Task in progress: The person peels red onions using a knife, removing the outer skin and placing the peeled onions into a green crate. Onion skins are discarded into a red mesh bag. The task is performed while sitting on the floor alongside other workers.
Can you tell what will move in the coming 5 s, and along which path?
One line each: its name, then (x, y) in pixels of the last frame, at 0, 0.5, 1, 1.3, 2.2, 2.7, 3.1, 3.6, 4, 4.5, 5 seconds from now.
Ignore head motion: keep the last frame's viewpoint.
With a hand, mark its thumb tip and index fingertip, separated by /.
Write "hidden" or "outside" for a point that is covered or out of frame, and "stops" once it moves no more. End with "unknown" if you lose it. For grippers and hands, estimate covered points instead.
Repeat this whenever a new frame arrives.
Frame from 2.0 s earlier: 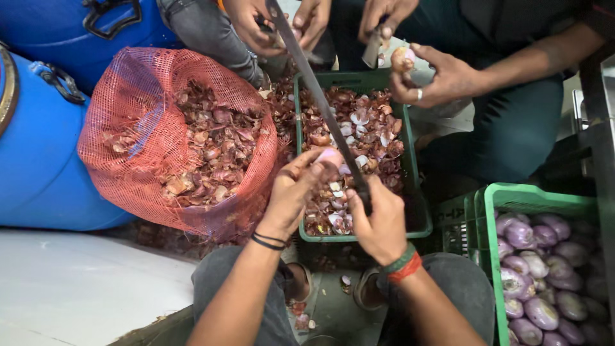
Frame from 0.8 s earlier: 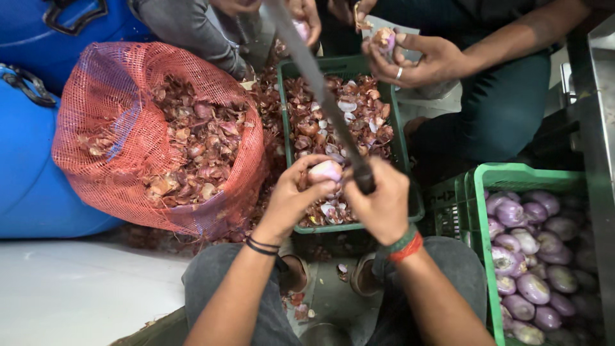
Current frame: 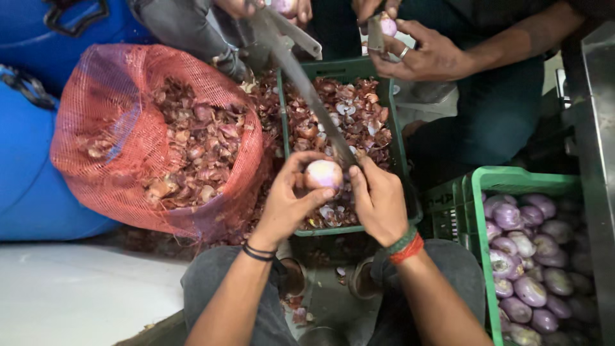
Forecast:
long knife with black handle: (311, 100) (350, 87) (334, 96) (313, 106) (319, 103) (320, 100) (282, 109) (274, 117) (337, 101) (302, 99) (277, 121)
small red onion: (324, 176) (323, 178) (320, 174) (317, 173) (319, 169) (314, 165) (310, 166) (317, 174) (324, 179) (310, 167) (313, 164)
left hand: (332, 191)/(322, 159) (322, 189)/(325, 160) (328, 188)/(319, 160) (328, 185)/(313, 159) (312, 179)/(317, 152) (305, 172)/(313, 147) (318, 177)/(306, 147) (320, 176)/(319, 155) (322, 184)/(323, 160) (301, 180)/(304, 146) (314, 181)/(299, 145)
right hand: (352, 166)/(353, 168) (361, 163)/(372, 163) (353, 177)/(359, 174) (338, 187)/(349, 175) (336, 183)/(348, 159) (355, 170)/(357, 168) (341, 185)/(340, 189) (343, 179)/(350, 186) (348, 179)/(353, 176) (340, 173)/(344, 170) (332, 176)/(339, 176)

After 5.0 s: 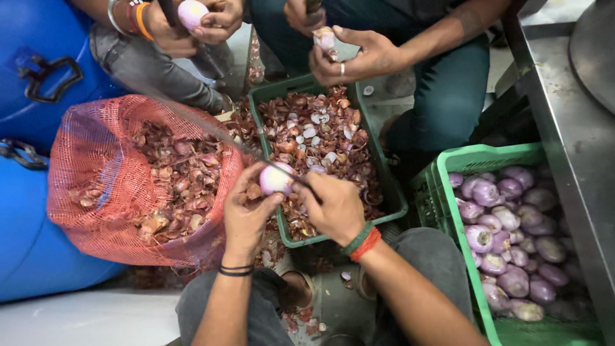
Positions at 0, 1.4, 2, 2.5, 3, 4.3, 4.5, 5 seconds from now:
long knife with black handle: (235, 145) (266, 155) (288, 164) (276, 173) (259, 150) (240, 131) (247, 130) (201, 154)
small red onion: (277, 180) (517, 220) hidden hidden hidden hidden hidden hidden
small red onion: hidden hidden hidden hidden (232, 176) (257, 187) (271, 195) (270, 201)
left hand: (282, 196)/(265, 163) (428, 187)/(456, 168) (219, 168)/(209, 171) (170, 193)/(157, 177) (226, 166)/(228, 159) (229, 165)/(253, 168) (252, 175)/(274, 176) (260, 178)/(274, 175)
right hand: (295, 188)/(303, 187) (309, 195)/(311, 181) (325, 203)/(325, 171) (316, 204)/(314, 179) (298, 200)/(292, 169) (286, 204)/(283, 162) (285, 203)/(283, 167) (268, 222)/(261, 176)

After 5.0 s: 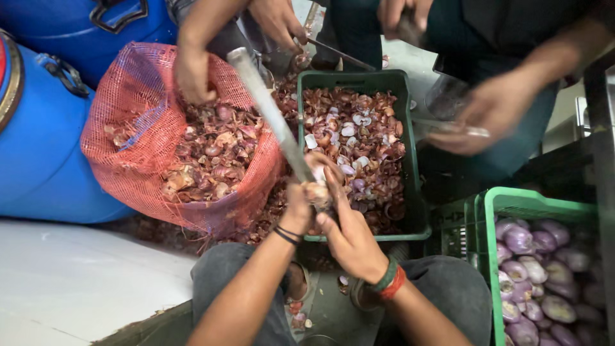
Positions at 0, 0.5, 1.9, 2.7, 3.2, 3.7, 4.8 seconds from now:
long knife with black handle: (279, 128) (346, 99) (364, 105) (362, 110) (370, 106) (276, 176) hidden
small red onion: (318, 189) (343, 178) (343, 183) (334, 175) (321, 177) (319, 185) (308, 189)
left hand: (314, 164)/(328, 164) (340, 176)/(346, 159) (346, 192)/(341, 164) (325, 169)/(337, 160) (311, 166)/(335, 161) (302, 168)/(324, 173) (287, 170)/(319, 176)
right hand: (324, 210)/(334, 164) (348, 190)/(363, 171) (366, 181)/(368, 178) (364, 183)/(367, 181) (372, 177)/(386, 169) (321, 202)/(336, 195) (318, 206)/(335, 204)

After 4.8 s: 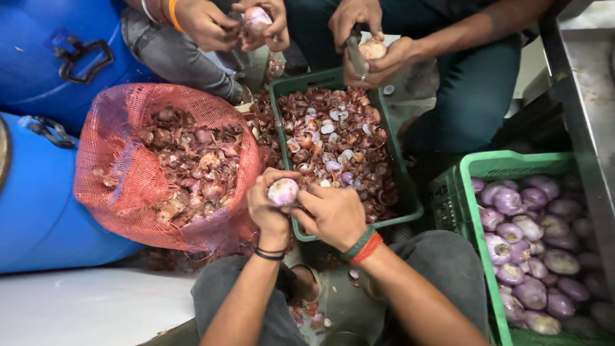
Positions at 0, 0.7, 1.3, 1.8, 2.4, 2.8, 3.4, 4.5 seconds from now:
long knife with black handle: hidden (281, 142) (287, 159) (280, 153) (280, 146) (269, 118) (281, 120) (301, 110)
large red onion: hidden hidden hidden hidden (181, 173) (256, 177) (286, 183) (298, 175)
left hand: (258, 178)/(292, 179) (403, 201)/(398, 181) (209, 197)/(207, 175) (212, 192)/(209, 175) (196, 175)/(172, 164) (242, 161)/(244, 152) (266, 164)/(286, 160) (283, 159)/(280, 159)
right hand: (291, 207)/(307, 202) (321, 202)/(323, 174) (323, 204)/(325, 173) (323, 200)/(322, 177) (321, 195)/(321, 171) (309, 181)/(308, 160) (308, 198)/(310, 159) (321, 194)/(328, 151)

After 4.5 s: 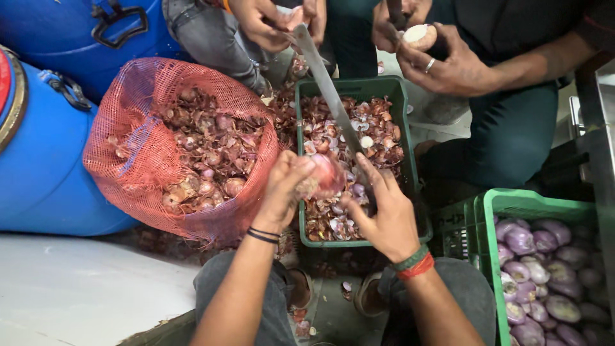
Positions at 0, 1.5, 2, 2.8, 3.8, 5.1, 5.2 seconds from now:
long knife with black handle: (338, 113) (332, 117) (237, 202) (316, 108) (339, 112) (344, 111) (341, 116)
large red onion: (321, 177) (320, 174) (301, 170) (326, 171) (338, 190) (333, 187) (333, 189)
left hand: (309, 160)/(304, 158) (313, 173)/(318, 158) (276, 150)/(296, 147) (326, 180)/(326, 152) (342, 207)/(351, 174) (342, 201)/(338, 174) (344, 204)/(339, 176)
right hand: (345, 200)/(360, 158) (326, 194)/(318, 215) (326, 221)/(334, 206) (346, 194)/(350, 191) (361, 199)/(362, 179) (357, 197)/(361, 186) (363, 190)/(366, 185)

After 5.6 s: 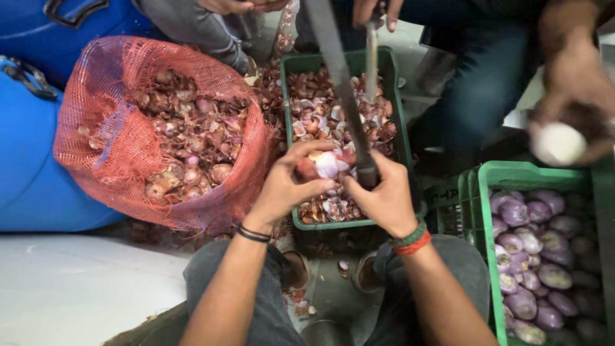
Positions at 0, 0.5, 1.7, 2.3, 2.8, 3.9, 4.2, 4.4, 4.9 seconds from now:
long knife with black handle: (343, 91) (367, 75) (314, 87) (418, 85) (407, 79) (362, 79) (330, 87) (339, 86) (329, 94)
large red onion: (322, 166) (325, 177) (330, 174) (326, 169) (307, 159) (302, 161) (319, 159) (322, 164) (325, 169)
left hand: (331, 185)/(326, 149) (324, 183)/(324, 152) (338, 185)/(338, 163) (302, 152)/(331, 149) (301, 150)/(302, 137) (282, 139)/(304, 147) (307, 145)/(307, 147) (308, 148)/(323, 150) (310, 151)/(316, 156)
right hand: (343, 177)/(350, 165) (355, 158)/(377, 158) (352, 175)/(359, 170) (357, 159)/(359, 158) (376, 147)/(382, 142) (360, 154)/(370, 153) (330, 174)/(345, 151) (337, 175)/(345, 159) (329, 186)/(338, 158)

